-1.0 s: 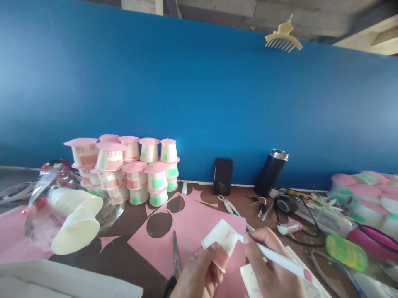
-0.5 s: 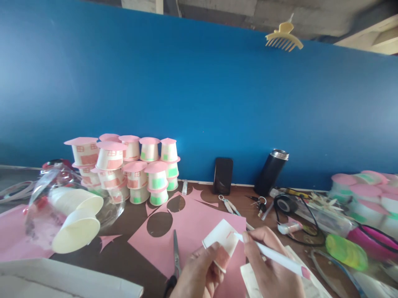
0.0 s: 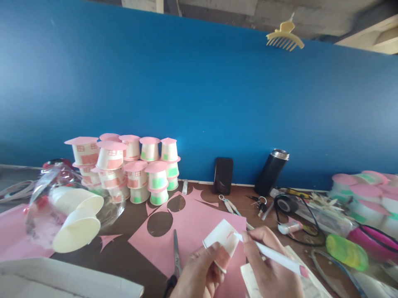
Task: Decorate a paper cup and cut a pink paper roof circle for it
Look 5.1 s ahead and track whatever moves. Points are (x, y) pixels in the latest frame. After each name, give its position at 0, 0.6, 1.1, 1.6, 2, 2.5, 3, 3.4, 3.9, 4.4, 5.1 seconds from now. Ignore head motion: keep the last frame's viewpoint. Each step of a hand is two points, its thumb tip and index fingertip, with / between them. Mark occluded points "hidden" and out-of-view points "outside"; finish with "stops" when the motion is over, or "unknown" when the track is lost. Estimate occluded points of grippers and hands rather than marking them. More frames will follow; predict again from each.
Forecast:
left hand: (217, 239)/(224, 247) (217, 239)/(219, 250) (216, 238)/(217, 251) (215, 239)/(216, 249) (213, 239)/(215, 246) (210, 241)/(213, 249) stops

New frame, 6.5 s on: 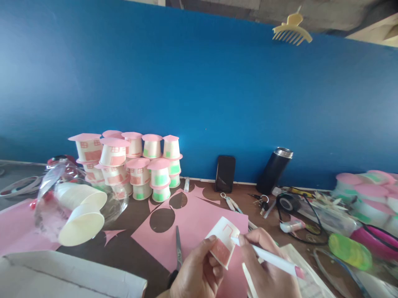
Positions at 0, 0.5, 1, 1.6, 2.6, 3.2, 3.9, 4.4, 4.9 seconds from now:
white marker with pink end: (268, 256) (268, 256) (280, 261) (278, 258) (267, 256) stops
left hand: (211, 237)/(212, 246) (211, 236)/(212, 245) (211, 237)/(213, 243) (216, 236)/(215, 242) (220, 237)/(221, 248) (220, 238)/(221, 245) (215, 238)/(220, 242) (213, 239)/(217, 244) (214, 237)/(215, 245)
right hand: (240, 239)/(247, 255) (241, 239)/(245, 255) (251, 238)/(254, 253) (250, 236)/(253, 252) (240, 239)/(243, 253) stops

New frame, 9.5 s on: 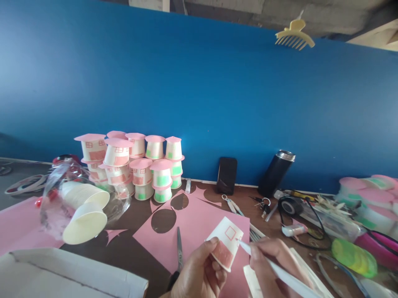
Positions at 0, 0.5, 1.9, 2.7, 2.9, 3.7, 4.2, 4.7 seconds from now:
white marker with pink end: hidden (287, 270) (273, 261) stops
left hand: (214, 237)/(215, 245) (215, 237)/(215, 243) (221, 239)/(222, 246) (221, 238)/(224, 254) (222, 238)/(224, 253) (220, 238)/(223, 252) (220, 238)/(220, 247) (215, 239)/(218, 247)

